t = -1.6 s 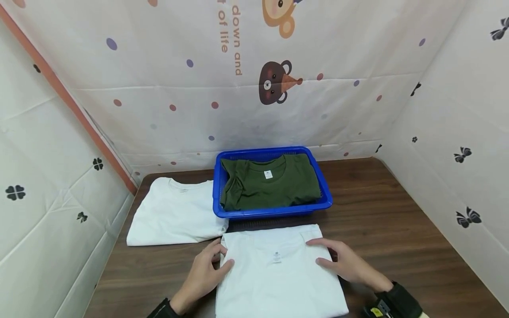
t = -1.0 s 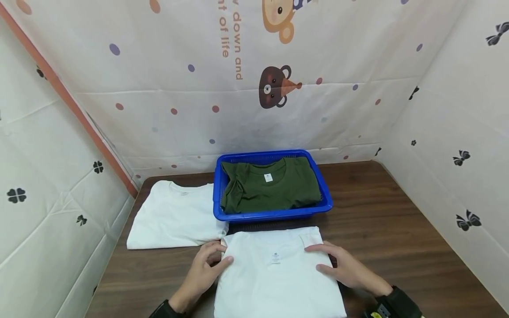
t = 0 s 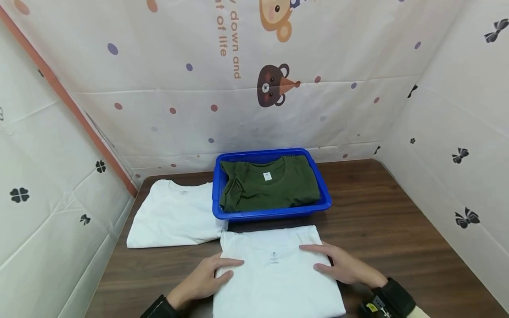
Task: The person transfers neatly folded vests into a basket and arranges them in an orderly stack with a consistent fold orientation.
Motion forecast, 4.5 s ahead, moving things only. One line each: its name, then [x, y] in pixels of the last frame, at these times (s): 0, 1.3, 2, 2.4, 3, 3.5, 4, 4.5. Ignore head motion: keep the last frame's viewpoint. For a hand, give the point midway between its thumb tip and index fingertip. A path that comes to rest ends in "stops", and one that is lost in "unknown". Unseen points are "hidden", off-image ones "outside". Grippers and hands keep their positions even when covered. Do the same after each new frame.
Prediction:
folded white shirt: [277, 275] [274, 272] [273, 257] [272, 239] [271, 212] [270, 190] [271, 173] [270, 159]
left hand: [239, 269] [234, 266] [226, 266] [222, 249] [223, 228] [220, 203] [222, 185] [224, 170]
right hand: [309, 259] [314, 258] [321, 249] [324, 234] [324, 207] [322, 187] [323, 166] [319, 153]

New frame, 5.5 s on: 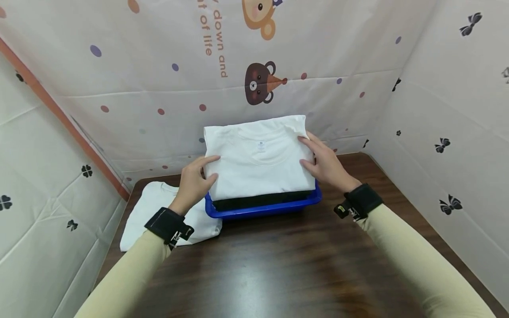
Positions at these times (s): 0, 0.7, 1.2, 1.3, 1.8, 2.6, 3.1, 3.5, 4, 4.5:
folded white shirt: [260, 160] [260, 165] [260, 170] [260, 171] [260, 175] [261, 179] stops
folded white shirt: [157, 207] [157, 207] [157, 207] [157, 207] [157, 207] [157, 207] [157, 207] [157, 207] [157, 207] [173, 210]
left hand: [217, 165] [219, 168] [220, 172] [221, 173] [222, 177] [223, 177] [224, 178] [214, 174] [192, 195] [194, 216]
right hand: [302, 149] [299, 152] [297, 157] [297, 158] [295, 161] [292, 164] [293, 169] [296, 167] [329, 176] [342, 200]

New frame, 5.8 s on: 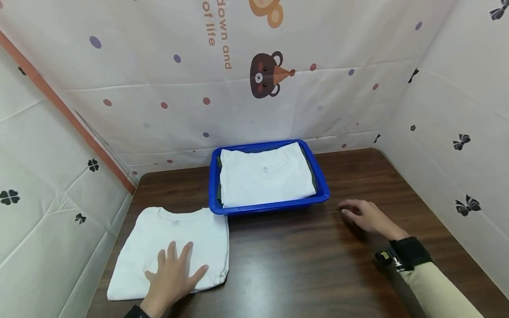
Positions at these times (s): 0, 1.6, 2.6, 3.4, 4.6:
folded white shirt: [173, 252] [183, 266] [243, 268] [284, 268] [285, 266]
left hand: [199, 259] [141, 252] [197, 256] [235, 250] [245, 257]
right hand: [344, 210] [347, 225] [341, 229] [336, 235] [319, 256]

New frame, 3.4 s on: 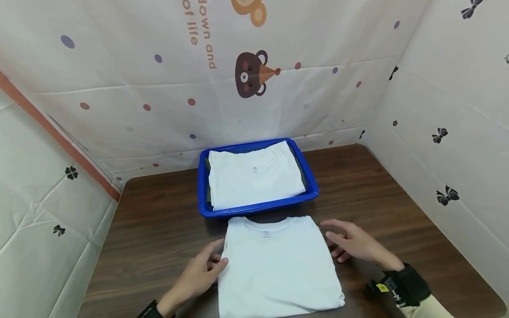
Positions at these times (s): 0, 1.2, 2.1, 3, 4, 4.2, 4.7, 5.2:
folded white shirt: [278, 268] [278, 265] [279, 266] [280, 268] [276, 246] [272, 233] [267, 214] [260, 195]
left hand: [227, 253] [238, 259] [241, 264] [237, 271] [225, 259] [221, 252] [212, 239] [202, 220]
right hand: [327, 231] [311, 253] [309, 252] [315, 254] [327, 236] [326, 227] [326, 212] [319, 197]

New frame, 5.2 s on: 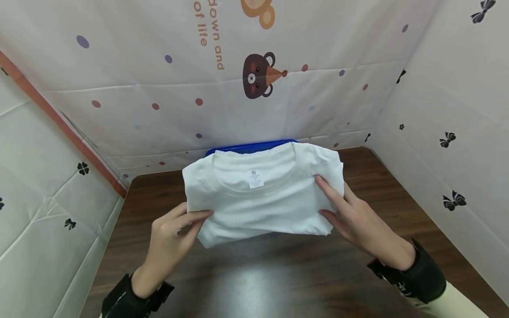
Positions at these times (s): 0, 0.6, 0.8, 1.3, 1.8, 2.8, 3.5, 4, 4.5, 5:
folded white shirt: [265, 194] [266, 180] [266, 175] [263, 167] [265, 155] [259, 156] [261, 182] [262, 182] [261, 177] [259, 171]
left hand: [207, 217] [210, 207] [211, 204] [208, 189] [210, 181] [211, 168] [217, 176] [217, 178] [216, 174] [213, 169]
right hand: [323, 198] [320, 180] [319, 178] [318, 170] [315, 164] [307, 150] [300, 165] [302, 168] [303, 164] [301, 160]

